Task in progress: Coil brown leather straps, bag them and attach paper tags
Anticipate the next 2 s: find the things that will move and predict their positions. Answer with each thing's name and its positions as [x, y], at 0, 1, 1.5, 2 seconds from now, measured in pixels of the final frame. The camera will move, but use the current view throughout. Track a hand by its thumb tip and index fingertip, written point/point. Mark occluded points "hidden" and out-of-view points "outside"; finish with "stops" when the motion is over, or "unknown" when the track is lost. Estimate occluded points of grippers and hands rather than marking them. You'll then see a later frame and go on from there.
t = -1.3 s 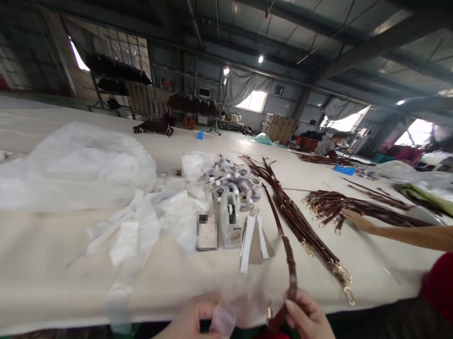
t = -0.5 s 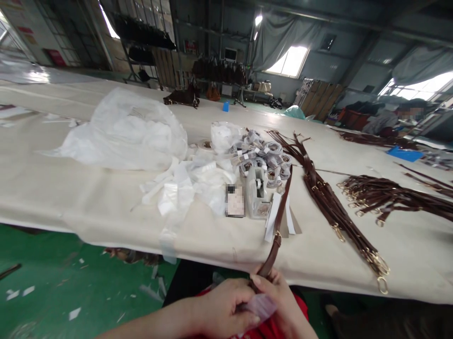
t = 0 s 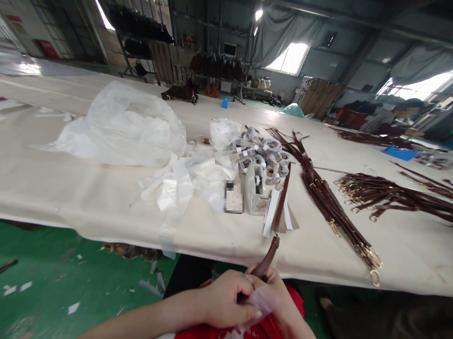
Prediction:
brown leather strap: [265, 264] [336, 267] [340, 280] [319, 265]
clear plastic sleeve: [260, 300] [244, 271] [243, 274] [261, 288]
left hand: [261, 319]/[240, 310] [246, 289]/[242, 285] [243, 295]/[242, 289] [258, 317]/[255, 306]
right hand: [244, 279]/[248, 280] [329, 266]/[317, 261] [351, 272]/[341, 269] [291, 274]/[285, 268]

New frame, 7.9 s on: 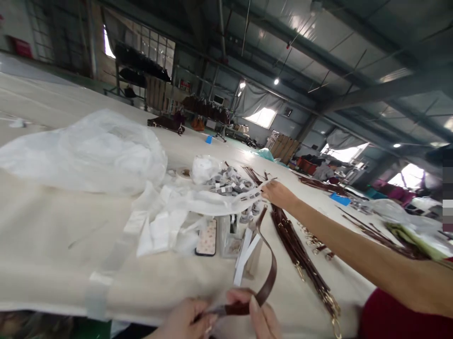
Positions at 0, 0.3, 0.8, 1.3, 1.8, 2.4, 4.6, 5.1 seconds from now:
brown leather strap: [268, 285] [256, 295] [250, 290] [247, 291] [242, 307] [271, 291] [232, 337] [216, 296]
clear plastic sleeve: [216, 313] [220, 325] [223, 328] [222, 324] [215, 330] [233, 337] [231, 332] [216, 306]
left hand: [223, 316]/outside [221, 310]/outside [224, 317]/outside [223, 309]/outside [220, 312]/outside [245, 337]/outside outside [205, 249]/[219, 255]
right hand: [251, 222]/[252, 233] [245, 301]/[229, 293] [255, 288]/[242, 283] [242, 303]/[235, 290] [255, 287]/[246, 276] [278, 273]/[264, 267] unknown

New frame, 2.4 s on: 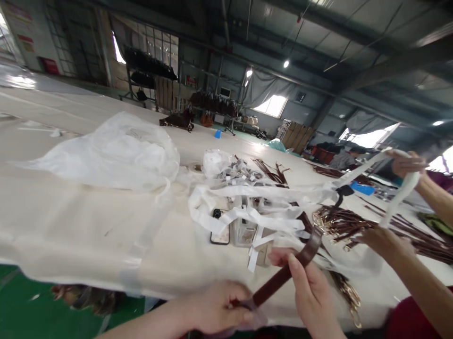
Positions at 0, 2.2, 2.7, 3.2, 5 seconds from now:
brown leather strap: [283, 275] [247, 313] [231, 277] [248, 290] [248, 291]
clear plastic sleeve: [248, 313] [246, 308] [231, 285] [248, 290] [248, 291]
left hand: [259, 312]/[253, 324] [227, 327]/outside [219, 236]/[232, 241] [239, 286]/[245, 294] [242, 287]/[240, 279]

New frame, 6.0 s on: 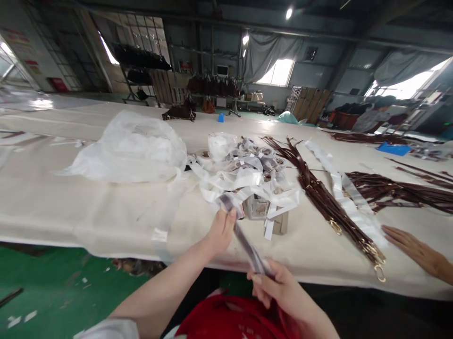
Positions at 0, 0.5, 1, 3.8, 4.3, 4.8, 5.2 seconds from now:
brown leather strap: [241, 235] [262, 258] [247, 256] [205, 230] [200, 232] [199, 235] [202, 235]
clear plastic sleeve: [241, 235] [263, 262] [247, 256] [206, 230] [201, 231] [199, 235] [202, 235]
bunch of long plastic sleeves: [237, 186] [237, 186] [237, 186] hidden hidden [192, 154] [201, 187]
left hand: [231, 204]/[238, 204] [263, 261]/[252, 275] [241, 226]/[255, 250] [206, 215]/[214, 218] stops
right hand: [253, 273]/[251, 278] [271, 255]/[271, 263] [253, 267]/[242, 259] unknown

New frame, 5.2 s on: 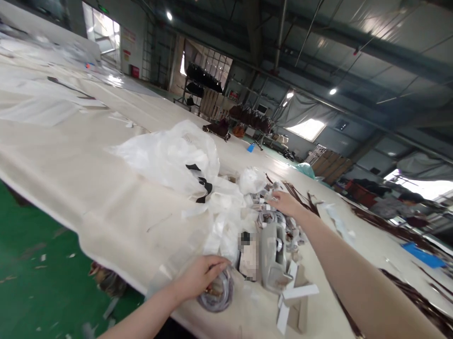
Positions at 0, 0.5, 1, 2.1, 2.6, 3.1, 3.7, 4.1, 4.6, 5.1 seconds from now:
brown leather strap: [215, 289] [220, 311] outside outside outside outside outside outside outside outside
clear plastic sleeve: [215, 289] [220, 311] outside outside outside outside outside outside outside outside
paper tag strip: [300, 292] [309, 297] [303, 308] [318, 323] outside outside outside outside outside outside
paper tag strip: hidden [298, 294] [290, 299] [296, 304] [309, 313] stops
left hand: [227, 265]/[230, 269] [233, 286]/[235, 287] outside outside outside outside outside outside outside outside
right hand: [268, 200]/[271, 196] [314, 285]/[317, 292] [302, 303]/[294, 300] [310, 311]/[309, 319] outside outside outside outside outside outside

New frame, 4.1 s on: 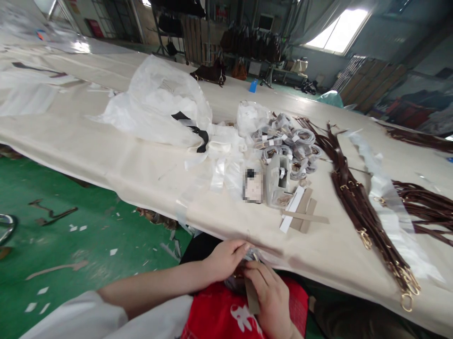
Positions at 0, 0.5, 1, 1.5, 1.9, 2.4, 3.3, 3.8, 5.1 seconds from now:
brown leather strap: [241, 271] [247, 284] [257, 291] [256, 290] [262, 288] [263, 293] [261, 284] [256, 260] [259, 246]
clear plastic sleeve: [241, 271] [247, 284] [258, 293] [257, 292] [263, 290] [266, 296] [262, 286] [256, 260] [264, 244]
paper tag strip: [251, 293] [257, 278] [267, 266] [268, 264] [269, 268] [269, 272] [262, 276] [265, 255] [247, 245]
left hand: [251, 246]/[255, 254] [259, 256]/[258, 271] [269, 271]/[255, 286] [270, 269]/[256, 284] [267, 276]/[266, 270] [265, 285]/[269, 267] [264, 289]/[270, 287] [270, 245]/[267, 256] [256, 248]/[261, 253]
right hand: [253, 278]/[244, 277] [261, 274]/[252, 271] [267, 254]/[262, 270] [267, 260]/[265, 270] [273, 269]/[265, 268] [267, 275]/[269, 284] [273, 272]/[267, 279] [271, 269]/[264, 241] [287, 201]/[283, 211]

